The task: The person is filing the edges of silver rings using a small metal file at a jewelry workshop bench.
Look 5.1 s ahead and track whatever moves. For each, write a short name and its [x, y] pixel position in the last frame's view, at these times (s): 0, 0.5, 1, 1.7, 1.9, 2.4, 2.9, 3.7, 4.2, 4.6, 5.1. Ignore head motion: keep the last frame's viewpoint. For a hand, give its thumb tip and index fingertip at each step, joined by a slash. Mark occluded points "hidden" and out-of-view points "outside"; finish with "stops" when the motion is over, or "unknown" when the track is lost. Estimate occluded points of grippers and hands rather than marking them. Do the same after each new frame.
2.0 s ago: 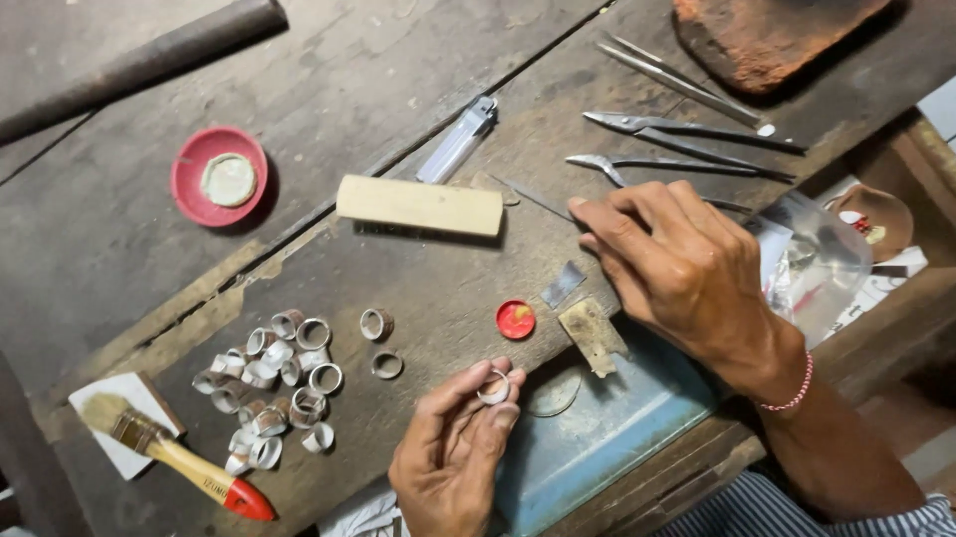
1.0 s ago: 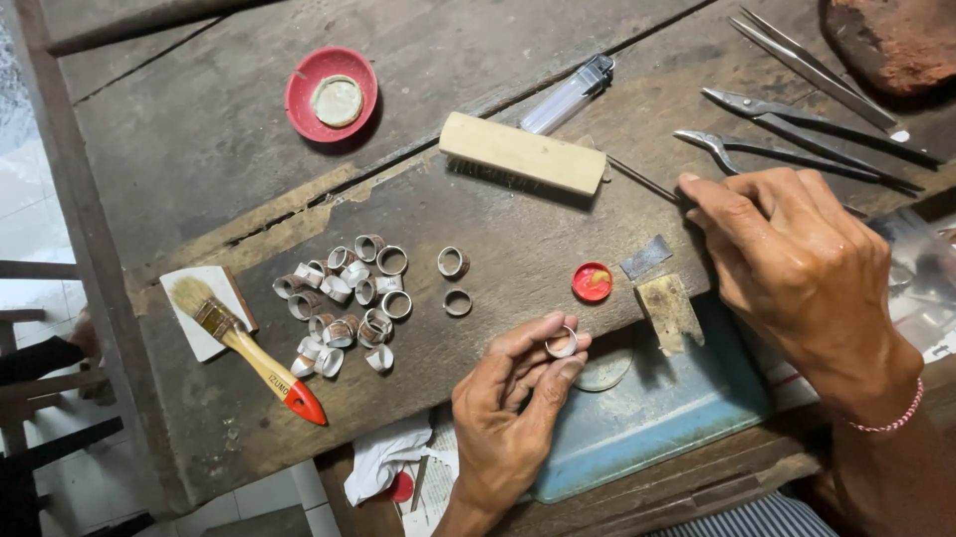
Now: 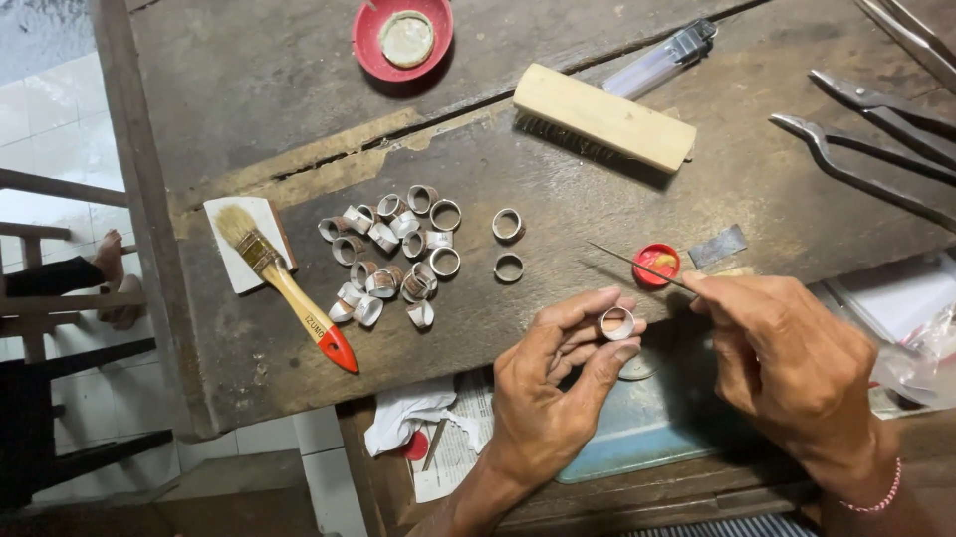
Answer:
silver ring: [617, 322] [581, 319] [567, 318] [571, 318] [574, 315] [575, 320] [574, 319] [551, 339] [562, 323] [566, 323] [600, 311]
small metal file: [642, 267] [639, 296] [611, 309] [601, 320] [602, 323] [596, 320] [584, 311] [562, 321] [576, 305] [579, 305] [615, 298]
left hand: [634, 351]/[616, 295] [585, 336]/[580, 307] [570, 330]/[566, 282] [592, 328]/[561, 303] [591, 330]/[570, 318] [574, 332]/[574, 323] [570, 328]/[573, 328] [563, 346]/[545, 338] [579, 328]/[560, 321] [580, 331]/[564, 323] [610, 333]/[598, 317]
right hand: [723, 307]/[695, 279] [719, 353]/[686, 324] [673, 366]/[649, 329] [661, 378]/[637, 347] [654, 383]/[634, 347] [662, 374]/[626, 344] [640, 371]/[615, 332] [626, 364]/[605, 335] [634, 356]/[620, 323] [637, 361]/[620, 323] [668, 370]/[654, 318]

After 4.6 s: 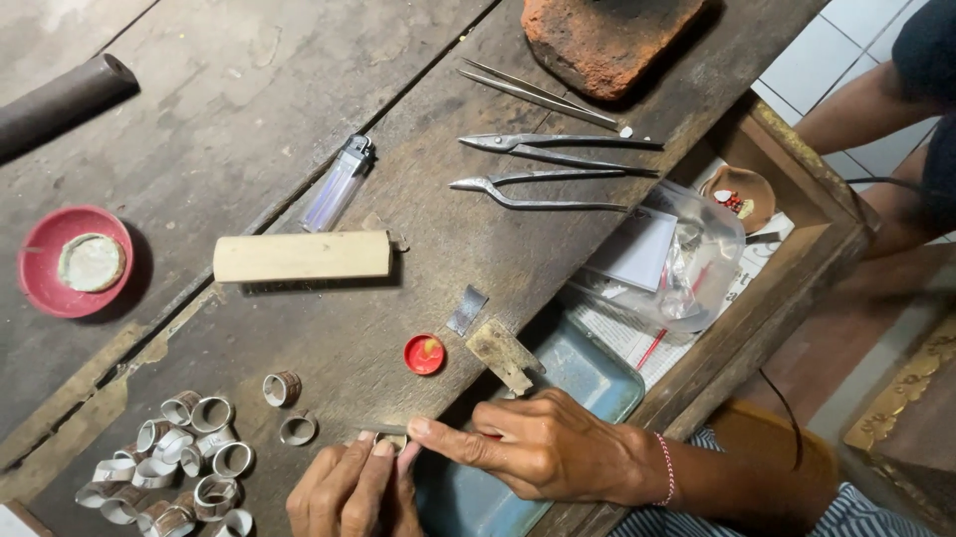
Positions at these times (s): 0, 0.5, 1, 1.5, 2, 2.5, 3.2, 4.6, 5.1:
silver ring: [390, 443] [391, 433] [373, 450] stops
small metal file: [382, 428] [418, 397] [406, 423] [420, 429] [405, 431] [412, 426] [398, 422] [431, 437] [426, 416]
left hand: [412, 437]/[383, 448] [413, 446]/[388, 444] [390, 461]/[374, 462] [383, 462]/[371, 477] [377, 464]/[370, 482] [373, 462]/[371, 497] [374, 482]/[369, 470] [374, 464]/[373, 493] [392, 460]/[365, 470]
right hand: [467, 441]/[421, 428] [493, 436]/[452, 402] [480, 447]/[441, 425] [492, 445]/[446, 435] [479, 457]/[434, 440] [487, 444]/[444, 434] [478, 457]/[431, 431] [501, 467]/[462, 451] [500, 455]/[459, 425]

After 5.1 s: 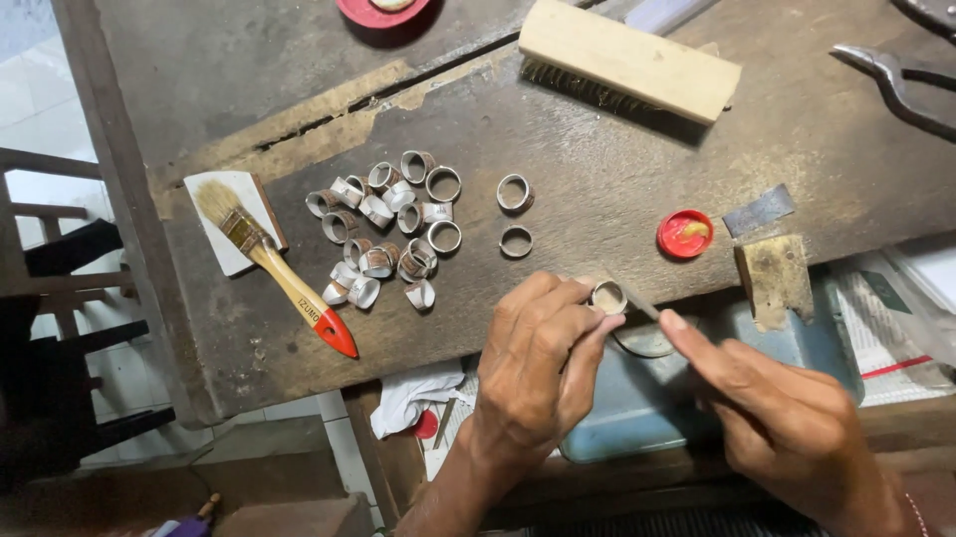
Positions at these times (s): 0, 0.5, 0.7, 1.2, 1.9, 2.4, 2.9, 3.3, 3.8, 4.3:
small metal file: [636, 300] [660, 306] [645, 327] [623, 311] [619, 309] [630, 322] [618, 304] [617, 306] [631, 321] [623, 307]
left hand: [616, 320]/[596, 313] [628, 319]/[611, 277] [628, 320]/[607, 282] [619, 310]/[604, 278] [617, 309]/[602, 278] [617, 311]/[601, 280] stops
right hand: [701, 378]/[678, 326] [743, 368]/[712, 329] [735, 393]/[693, 351] [753, 363]/[657, 323] [740, 345]/[649, 322] [772, 380]/[673, 340] [716, 338]/[643, 311] [720, 341]/[643, 319] [756, 370]/[669, 335] [706, 349]/[655, 317]

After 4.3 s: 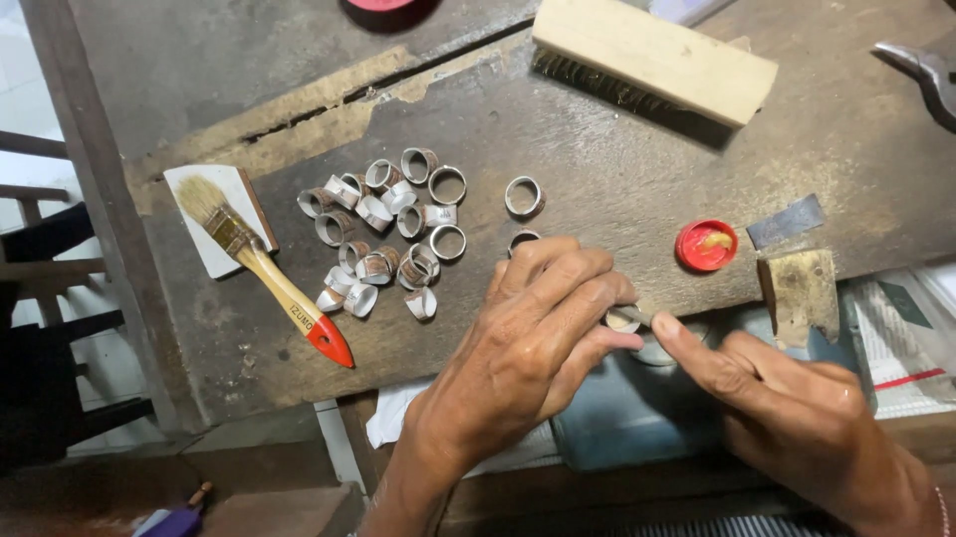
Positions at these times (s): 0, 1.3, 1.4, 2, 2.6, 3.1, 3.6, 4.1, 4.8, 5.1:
small metal file: [635, 316] [635, 318] [630, 314] [624, 320] outside outside outside outside outside outside
right hand: [721, 363]/[669, 330] [733, 357]/[668, 332] [716, 362]/[662, 324] [725, 367]/[659, 326] outside outside outside outside outside outside

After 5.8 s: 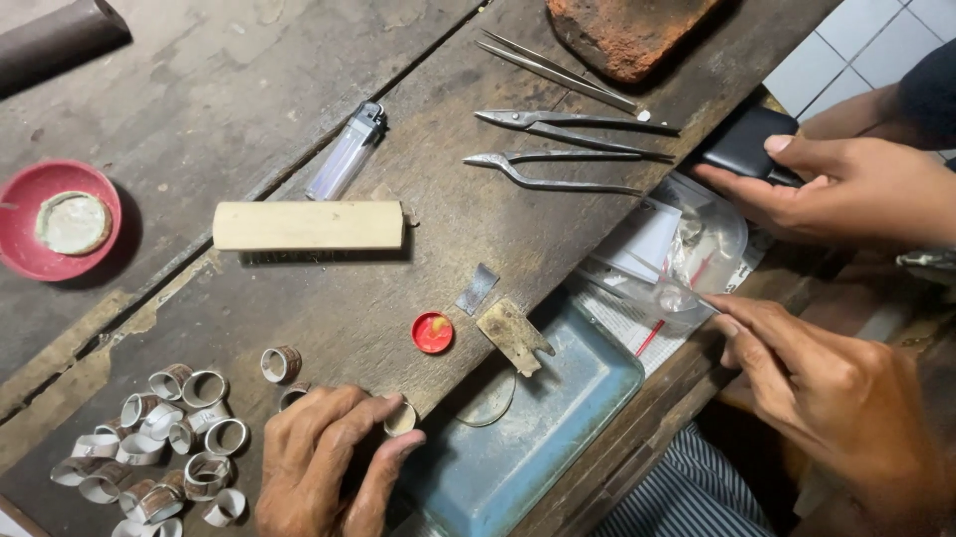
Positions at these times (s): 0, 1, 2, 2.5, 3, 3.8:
small metal file: [669, 279] [591, 332] [525, 376] [522, 376] [528, 375] [690, 215]
clear plastic container with packets: [665, 254] [665, 254] [665, 254] [665, 254] [665, 254] [653, 275]
right hand: [734, 328]/[714, 293] [659, 363]/[640, 336] [587, 393]/[569, 366] [585, 389]/[567, 365] [588, 387]/[572, 362] [726, 246]/[734, 249]

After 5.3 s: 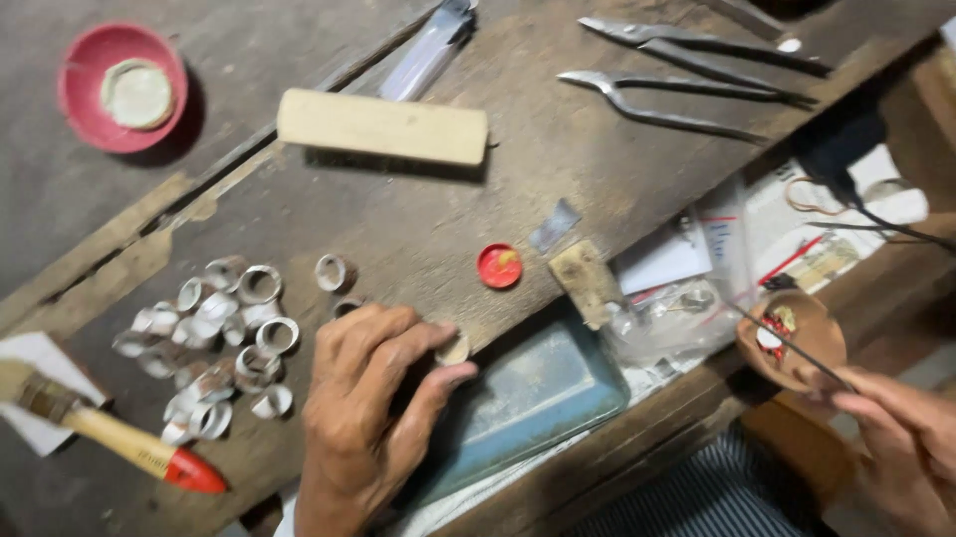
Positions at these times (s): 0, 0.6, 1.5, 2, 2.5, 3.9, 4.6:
silver ring: [451, 349] [417, 380] [400, 411] [412, 378] [393, 391] [387, 387] [394, 380]
small metal file: [789, 346] hidden hidden hidden [549, 468] [466, 366] [452, 375]
small brown bowl with red bits: [790, 339] outside hidden hidden outside stops
blue plastic tray: [515, 410] [515, 410] [471, 448] [523, 386] stops
left hand: [467, 370]/[443, 334] [435, 401]/[419, 375] [408, 437]/[400, 395] [423, 404]/[411, 362] [410, 410]/[390, 370] [405, 396]/[369, 380] [406, 386]/[374, 385]
right hand: [855, 407]/[821, 378] outside [443, 526]/[451, 531] [530, 434]/[521, 441] [594, 484]/[558, 469] [538, 412]/[495, 382] [533, 408]/[483, 391]

